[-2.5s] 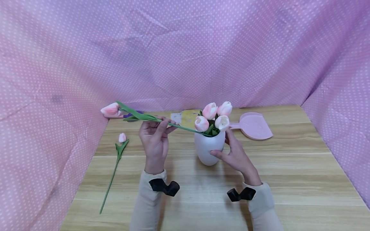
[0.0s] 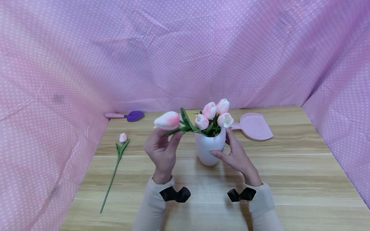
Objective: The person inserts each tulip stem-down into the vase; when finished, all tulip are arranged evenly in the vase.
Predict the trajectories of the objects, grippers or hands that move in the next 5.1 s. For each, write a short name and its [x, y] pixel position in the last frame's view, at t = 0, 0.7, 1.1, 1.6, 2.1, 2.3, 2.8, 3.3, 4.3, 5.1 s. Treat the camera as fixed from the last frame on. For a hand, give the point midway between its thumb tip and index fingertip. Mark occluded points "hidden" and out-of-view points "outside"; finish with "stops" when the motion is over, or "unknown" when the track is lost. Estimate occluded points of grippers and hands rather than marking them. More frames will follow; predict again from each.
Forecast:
pink tulip with green stem: [180, 124] [198, 127] [209, 125] [208, 124] [202, 119] [205, 122] [210, 126] stops
left hand: [179, 128] [199, 132] [204, 134] [204, 132] [202, 131] [202, 132] [185, 134] [144, 131] [110, 144] [115, 157]

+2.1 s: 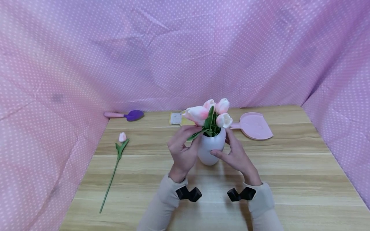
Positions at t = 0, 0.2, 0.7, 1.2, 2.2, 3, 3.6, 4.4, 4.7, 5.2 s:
pink tulip with green stem: [202, 119] [205, 122] [210, 126] stops
left hand: [202, 131] [202, 132] [185, 134] [144, 131] [109, 144] [114, 157] [116, 159] [114, 162] [117, 161] [116, 156]

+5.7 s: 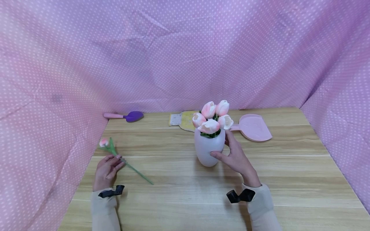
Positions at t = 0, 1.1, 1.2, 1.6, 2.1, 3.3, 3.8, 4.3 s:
pink tulip with green stem: [123, 161] [125, 156] [125, 155] [122, 152] [119, 149] [131, 138] [146, 134] [152, 129]
left hand: [114, 157] [115, 156] [115, 155] [110, 152] [109, 149] [122, 136] [136, 131] [145, 127]

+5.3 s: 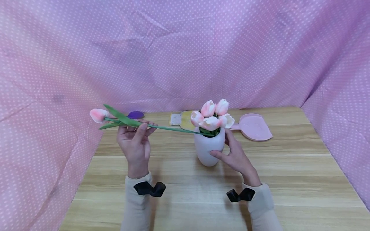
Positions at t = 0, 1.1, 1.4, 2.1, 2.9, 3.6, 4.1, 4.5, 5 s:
pink tulip with green stem: [142, 125] [148, 121] [154, 122] [164, 119] [180, 118] [185, 118] [185, 118] [185, 118] [190, 120]
left hand: [139, 120] [156, 121] [161, 122] [178, 123] [193, 125] [189, 126] [179, 116] [181, 115] [189, 120]

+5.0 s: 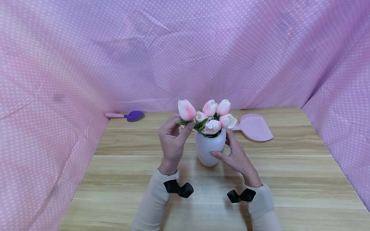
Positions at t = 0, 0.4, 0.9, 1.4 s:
left hand: [191, 120] [192, 119] [196, 123] [177, 121]

